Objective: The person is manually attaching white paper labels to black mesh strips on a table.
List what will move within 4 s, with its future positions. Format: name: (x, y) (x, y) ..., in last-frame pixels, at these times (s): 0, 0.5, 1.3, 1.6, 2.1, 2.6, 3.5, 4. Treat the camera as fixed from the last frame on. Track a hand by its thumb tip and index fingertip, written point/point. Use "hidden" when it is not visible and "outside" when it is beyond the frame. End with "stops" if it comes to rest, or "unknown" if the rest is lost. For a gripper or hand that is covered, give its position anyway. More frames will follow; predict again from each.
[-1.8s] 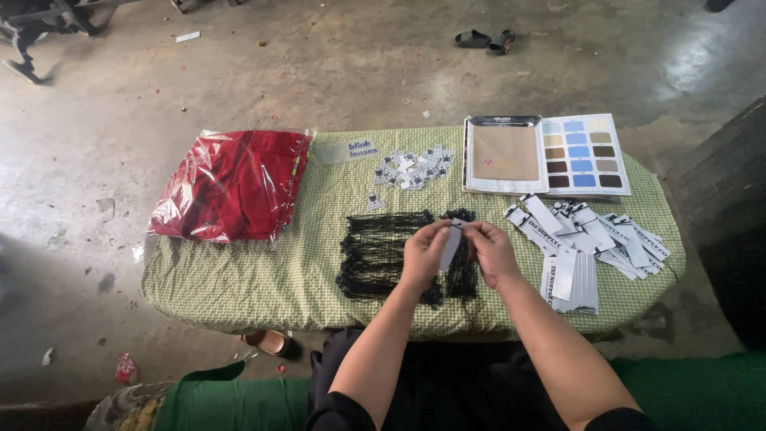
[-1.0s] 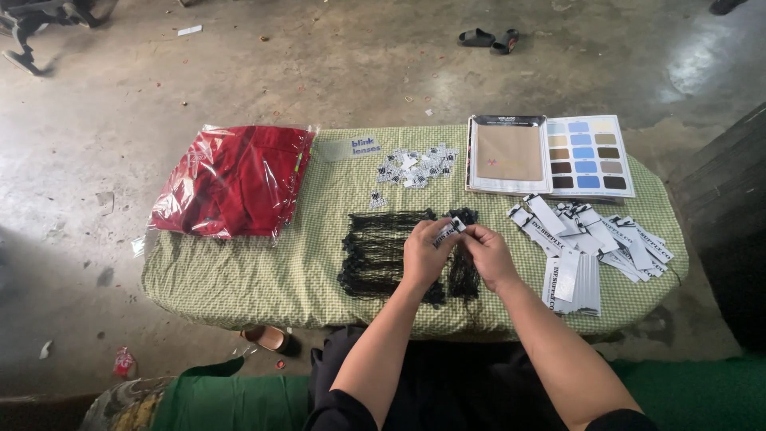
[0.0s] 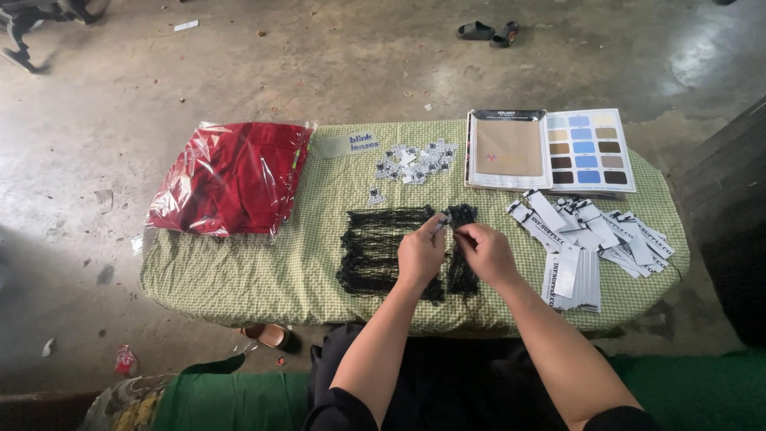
white paper label: (442, 224) (450, 242) (453, 243) (453, 243) (448, 227) (448, 241) (474, 225) (574, 223)
left hand: (438, 232)/(438, 218) (447, 246)/(456, 237) (461, 247)/(454, 236) (463, 242)/(454, 236) (447, 225)/(447, 244) (435, 225)/(447, 231) (442, 231)/(444, 218) (434, 228)/(435, 219)
right hand: (456, 235)/(454, 232) (457, 235)/(458, 235) (465, 228)/(466, 228) (465, 229)/(466, 226) (461, 232)/(458, 232) (455, 235)/(450, 233) (485, 234)/(482, 229) (584, 219)/(582, 218)

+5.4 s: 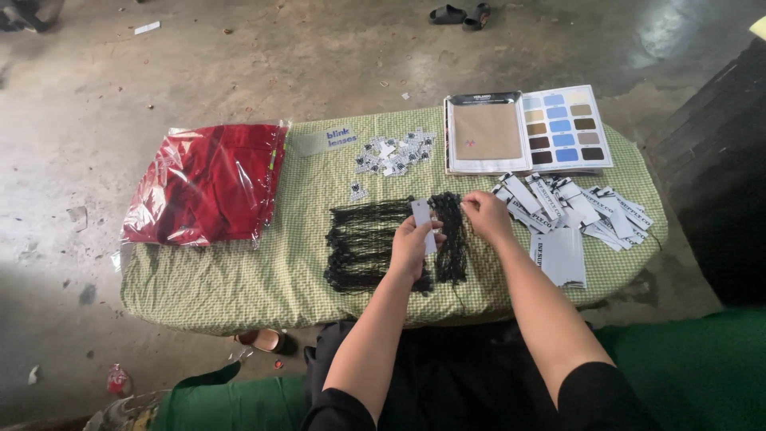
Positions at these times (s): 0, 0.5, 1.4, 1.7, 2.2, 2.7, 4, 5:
white paper label: (424, 225) (426, 227) (442, 234) (445, 245) (428, 233) (430, 235) (430, 224) (434, 224)
thin black string: hidden hidden (443, 225) (478, 207) (493, 207) (438, 226) (435, 216) (437, 219)
left hand: (428, 224)/(431, 216) (431, 225)/(437, 219) (442, 227)/(449, 225) (458, 238)/(457, 234) (438, 224)/(441, 223) (438, 227)/(440, 226) (431, 231)/(437, 223) (430, 215)/(437, 221)
right hand: (460, 203)/(461, 201) (454, 205)/(460, 203) (445, 224)/(444, 225) (486, 192)/(486, 195) (489, 215)/(488, 212) (435, 231)/(432, 228) (438, 219)/(438, 217) (438, 222)/(436, 226)

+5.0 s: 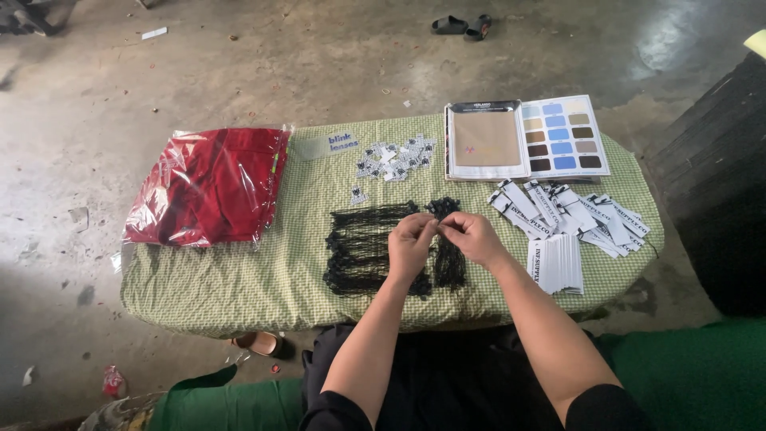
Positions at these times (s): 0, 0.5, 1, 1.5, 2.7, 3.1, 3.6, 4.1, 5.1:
white paper label: (433, 227) (438, 237) (417, 231) (422, 240) (436, 223) (431, 230) (431, 236) stops
left hand: (430, 219)/(437, 225) (451, 241)/(450, 226) (417, 218)/(424, 215) (422, 221)/(430, 222) (444, 237)/(435, 214) (429, 222)/(435, 220) (428, 222)/(429, 216) (428, 223)/(437, 219) (426, 223)/(435, 221)
right hand: (438, 226)/(435, 230) (442, 225)/(445, 226) (460, 229)/(464, 234) (460, 216)/(458, 207) (440, 217)/(439, 220) (442, 217)/(441, 217) (446, 220)/(443, 225) (442, 218)/(439, 218) (444, 214)/(439, 217)

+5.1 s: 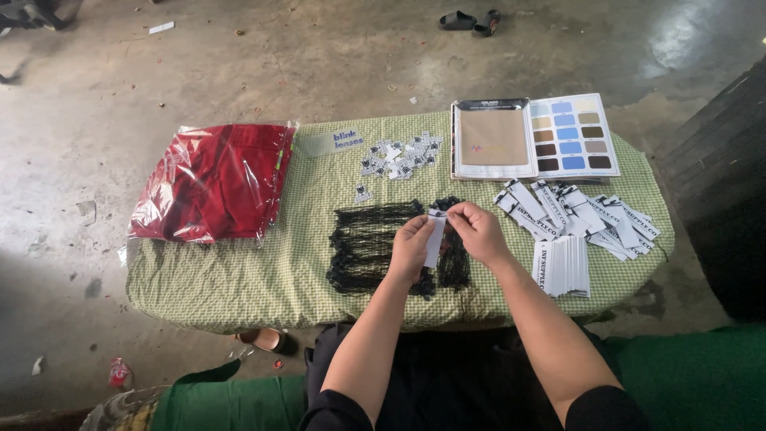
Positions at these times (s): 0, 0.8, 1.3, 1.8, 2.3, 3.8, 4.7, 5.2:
white paper label: (434, 238) (433, 234) (434, 239) (436, 222) (428, 242) (434, 229) (433, 224) (431, 244)
right hand: (449, 213)/(444, 216) (447, 216)/(444, 218) (446, 218)/(442, 221) (438, 224)/(437, 225) stops

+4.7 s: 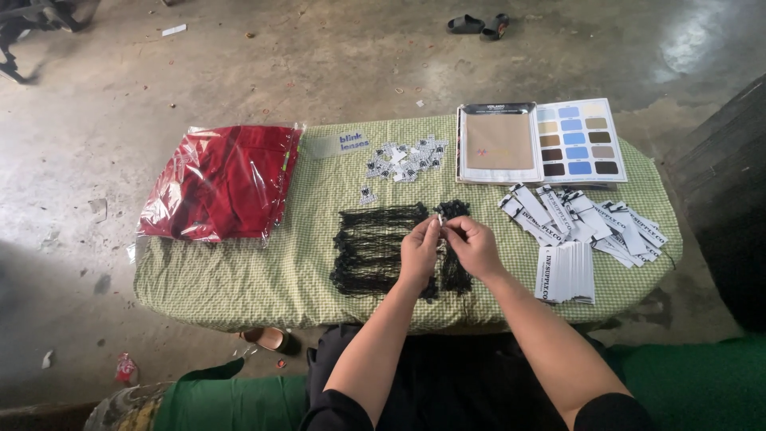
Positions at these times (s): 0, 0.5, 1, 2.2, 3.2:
white paper label: (438, 227) (436, 247) (434, 249) (455, 260) (447, 255)
left hand: (433, 220)/(439, 220) (424, 220)/(438, 230) (437, 222)/(444, 230) (438, 226)/(445, 225) (450, 232)/(450, 229)
right hand: (444, 228)/(441, 229) (445, 226)/(444, 228) (444, 231)/(445, 230) (448, 231)/(446, 226) (457, 218)/(458, 223)

